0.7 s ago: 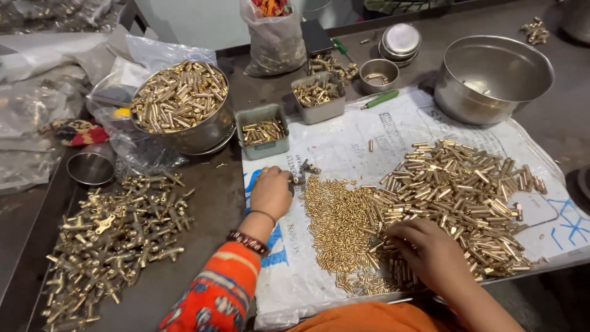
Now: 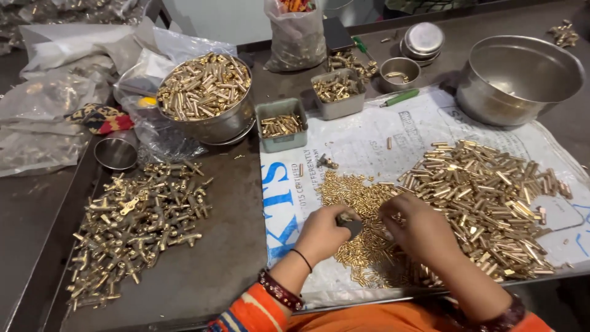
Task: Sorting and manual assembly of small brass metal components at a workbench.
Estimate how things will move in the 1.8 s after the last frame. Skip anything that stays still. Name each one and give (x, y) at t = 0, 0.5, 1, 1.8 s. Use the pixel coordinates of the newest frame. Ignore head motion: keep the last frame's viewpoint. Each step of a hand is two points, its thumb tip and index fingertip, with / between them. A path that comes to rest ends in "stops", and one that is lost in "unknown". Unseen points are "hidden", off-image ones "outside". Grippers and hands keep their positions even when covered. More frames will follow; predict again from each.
dark disc-shaped assembly tool: (349, 224) (345, 231) (350, 236) (322, 210)
left hand: (350, 229)/(357, 220) (350, 235)/(353, 222) (356, 238)/(360, 233) (329, 213)/(339, 216)
right hand: (383, 222)/(380, 210) (351, 215)/(349, 211) (303, 168)/(302, 162) (334, 203)/(330, 188)

